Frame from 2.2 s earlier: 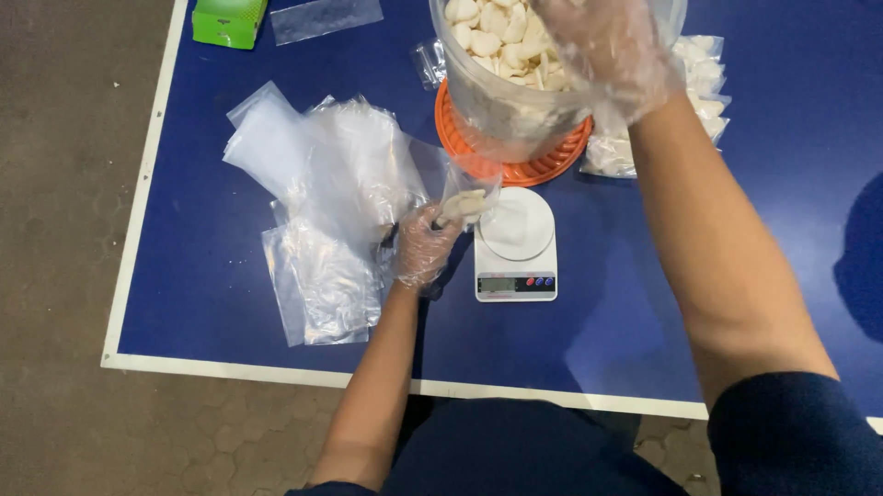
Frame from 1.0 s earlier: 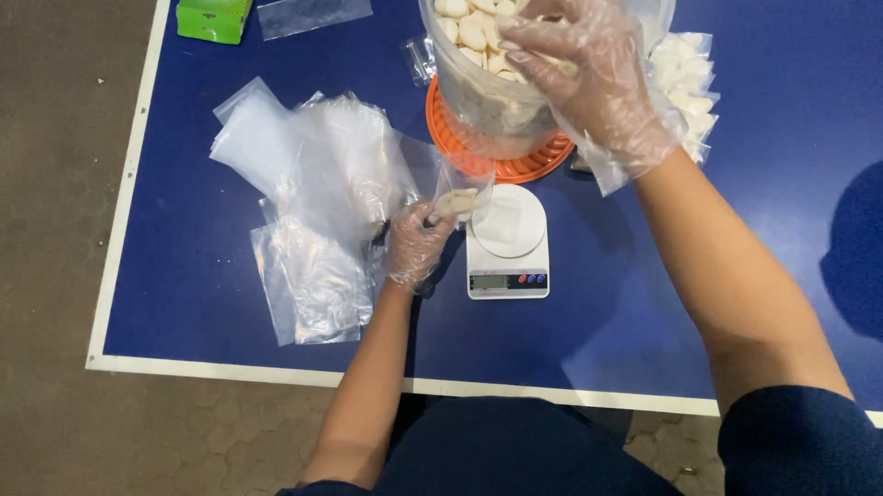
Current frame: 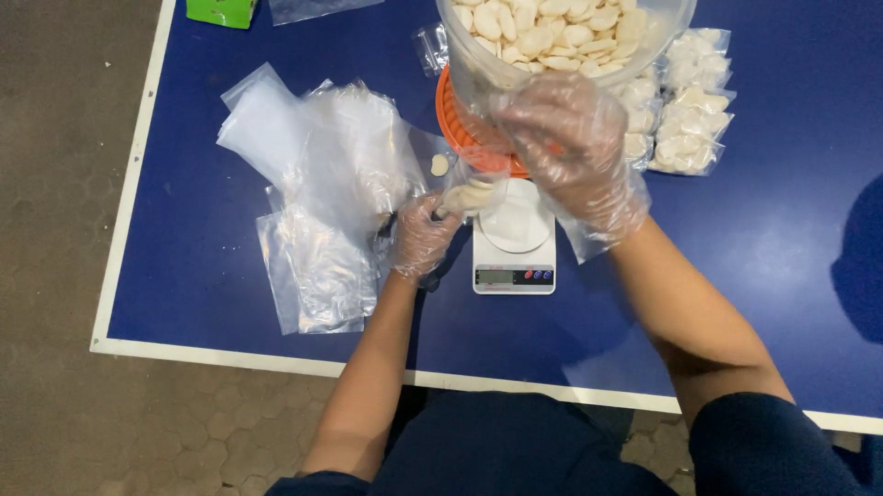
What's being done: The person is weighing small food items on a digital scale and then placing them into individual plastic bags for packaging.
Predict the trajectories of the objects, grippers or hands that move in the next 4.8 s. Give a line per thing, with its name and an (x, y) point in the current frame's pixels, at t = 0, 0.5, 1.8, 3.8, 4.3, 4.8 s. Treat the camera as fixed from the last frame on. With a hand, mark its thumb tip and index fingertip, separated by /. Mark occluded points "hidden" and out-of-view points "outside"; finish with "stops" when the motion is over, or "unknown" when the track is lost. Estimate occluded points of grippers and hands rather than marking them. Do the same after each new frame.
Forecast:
clear plastic bag of white slices: (469, 194) (426, 180) (465, 193) stops
white oval food slice: (440, 165) hidden (505, 148) hidden hidden hidden
left hand: (459, 207)/(451, 200) (424, 190)/(417, 198) (455, 191)/(445, 185) stops
right hand: (506, 131)/(499, 117) (470, 143)/(461, 131) (508, 154)/(520, 131) unknown

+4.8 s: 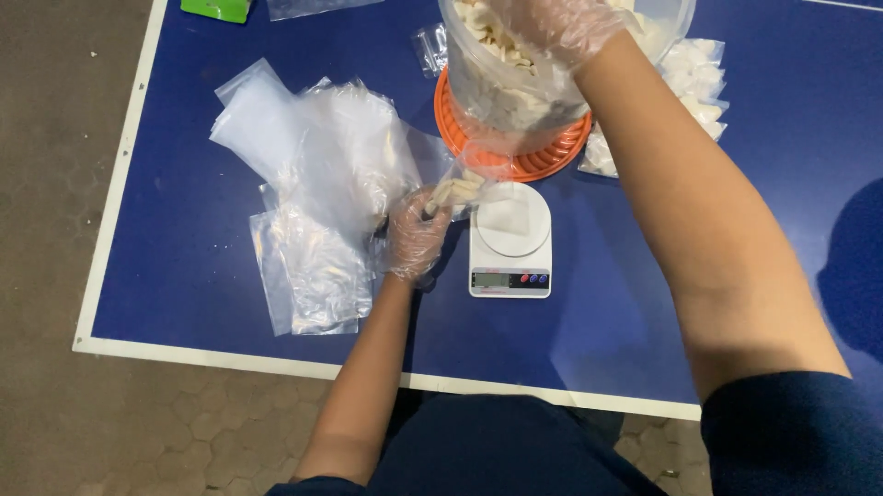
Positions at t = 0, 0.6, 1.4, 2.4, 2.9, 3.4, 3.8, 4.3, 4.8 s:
clear plastic bag of white slices: (459, 189) (454, 189) (512, 203) (543, 224) (568, 234) (558, 249) (564, 256) (556, 251) (564, 249)
left hand: (448, 199)/(442, 189) (446, 198)/(446, 187) (451, 229)/(447, 175) (544, 248)/(540, 219) (556, 232)/(552, 217) (538, 218)/(545, 213) (590, 292)/(580, 214) (569, 263)/(560, 240) (576, 280)/(564, 232)
right hand: outside (513, 146)/(503, 130) (566, 192)/(547, 186) (530, 245)/(543, 201) (552, 261)/(566, 231) (566, 266)/(562, 227) (554, 266)/(568, 243) (720, 261)/(718, 195) (631, 238)/(637, 216)

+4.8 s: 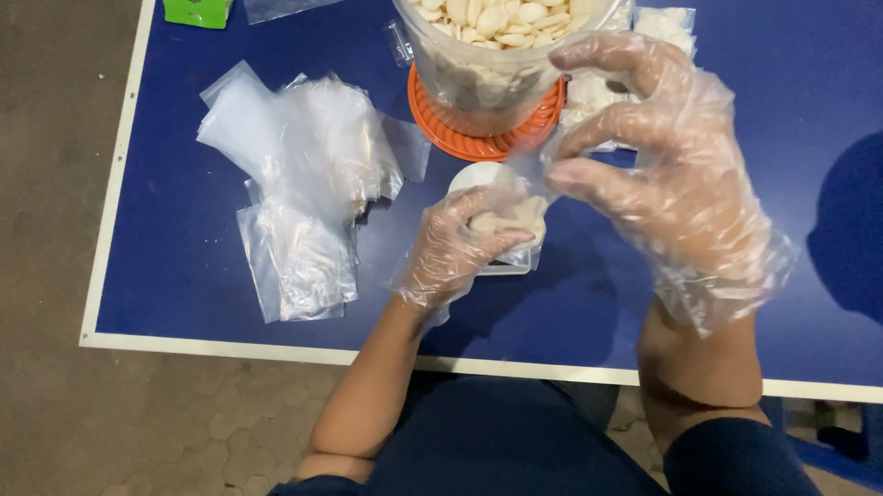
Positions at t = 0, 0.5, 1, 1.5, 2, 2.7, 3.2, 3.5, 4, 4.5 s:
clear plastic bag of white slices: (516, 209) (536, 232) (478, 186) (493, 217) (484, 221) (490, 199) (490, 199) (490, 199) (490, 199) (480, 209)
left hand: (531, 239)/(516, 193) (543, 254)/(555, 233) (473, 187)/(480, 166) (487, 208)/(496, 191) (455, 211)/(463, 205) (405, 184)/(415, 183) (405, 198)/(397, 227) (407, 202)/(399, 230) (417, 202)/(401, 228) (428, 191)/(427, 201)
right hand: (541, 173)/(553, 155) (545, 216)/(528, 209) (511, 202)/(512, 120) (483, 211)/(486, 190) (520, 240)/(484, 215) (508, 189)/(522, 177) (560, 177)/(583, 211) (559, 189)/(586, 211) (516, 185)/(526, 165) (485, 208)/(492, 192)

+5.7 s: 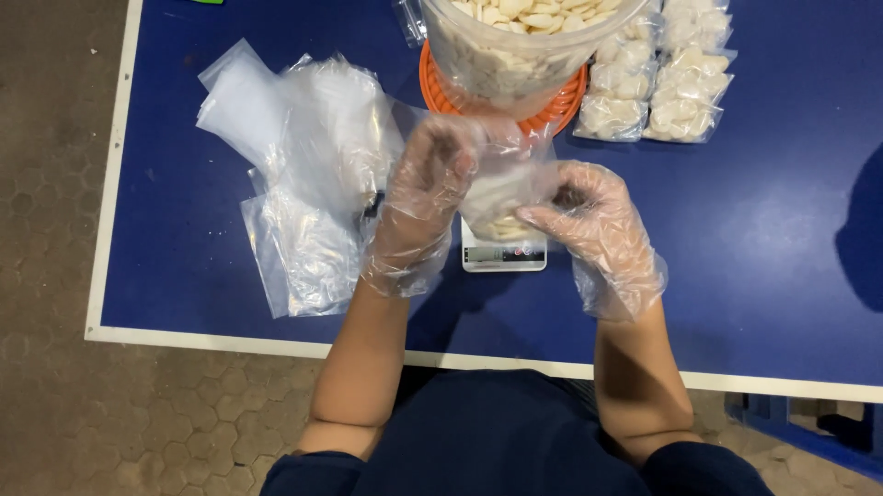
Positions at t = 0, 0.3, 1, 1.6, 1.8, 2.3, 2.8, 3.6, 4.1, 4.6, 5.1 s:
clear plastic bag of white slices: (502, 200) (506, 196) (509, 227) (507, 223) (507, 232) (501, 249) (504, 252) (505, 208) (518, 197) (516, 211) (508, 209)
left hand: (467, 158)/(474, 148) (534, 239)/(533, 161) (526, 258)/(516, 225) (503, 252)/(507, 207) (499, 255)/(511, 214) (486, 274)/(497, 242) (502, 270)/(509, 240) (519, 235)/(503, 188) (489, 193)/(489, 184) (505, 214)/(503, 196) (504, 209)/(505, 197)
right hand: (507, 227)/(528, 203) (515, 198)/(538, 188) (577, 206)/(586, 196) (578, 263)/(610, 188) (562, 244)/(562, 213) (622, 238)/(629, 217) (532, 238)/(547, 232) (518, 225)/(527, 198) (508, 208)/(525, 200) (509, 209)/(519, 197) (493, 210)/(501, 201)

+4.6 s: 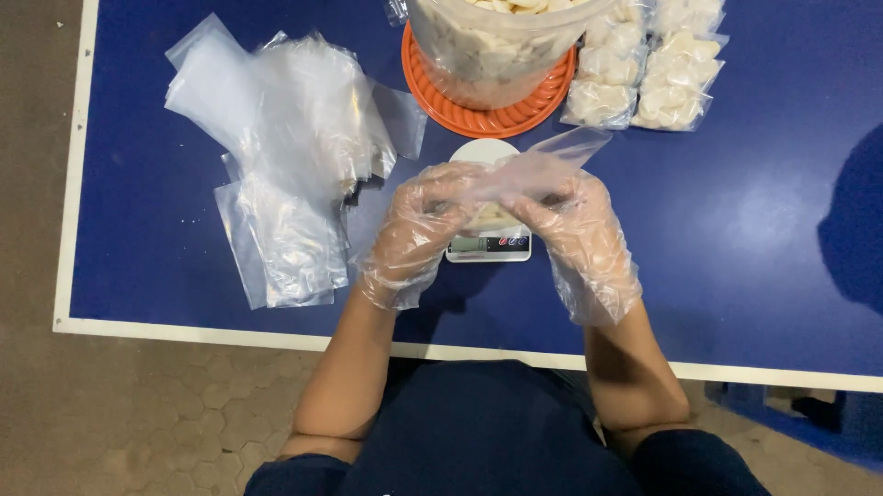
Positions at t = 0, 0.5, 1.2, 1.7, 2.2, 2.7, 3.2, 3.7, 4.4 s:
clear plastic bag of white slices: (497, 201) (488, 200) (498, 194) (490, 209) (494, 239) (478, 233) (491, 248) (506, 229) (503, 240)
left hand: (485, 205)/(483, 185) (484, 200)/(485, 187) (459, 202)/(451, 142) (492, 195)/(487, 171) (493, 233)/(495, 209) (460, 215)/(463, 190) (482, 233)/(487, 212) (456, 240)/(466, 227) (508, 247)/(502, 215)
right hand: (487, 200)/(498, 188) (470, 202)/(479, 191) (509, 191)/(507, 183) (498, 195)/(500, 193) (535, 230)/(518, 204) (535, 243)/(558, 141) (507, 238)/(502, 209) (531, 217)/(525, 196) (513, 226)/(506, 201)

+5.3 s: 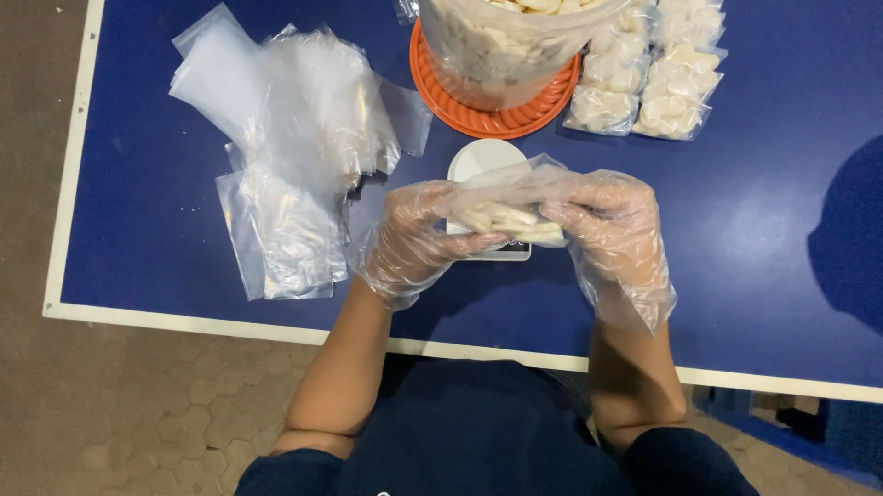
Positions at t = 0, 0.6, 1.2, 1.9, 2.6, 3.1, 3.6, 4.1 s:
clear plastic bag of white slices: (508, 214) (500, 206) (510, 205) (522, 196) (521, 203) (510, 206) (506, 209) (513, 226)
left hand: (482, 218)/(478, 196) (509, 232)/(483, 211) (507, 231)/(482, 201) (504, 218)/(492, 203) (494, 193)/(483, 184) (461, 187)/(461, 181) (507, 226)/(506, 179) (505, 238)/(504, 202)
right hand: (542, 208)/(538, 199) (533, 204)/(519, 165) (656, 180)/(650, 90) (497, 220)/(517, 180) (478, 228)/(496, 195) (472, 235)/(488, 205) (485, 236)/(488, 197) (490, 254)/(492, 171)

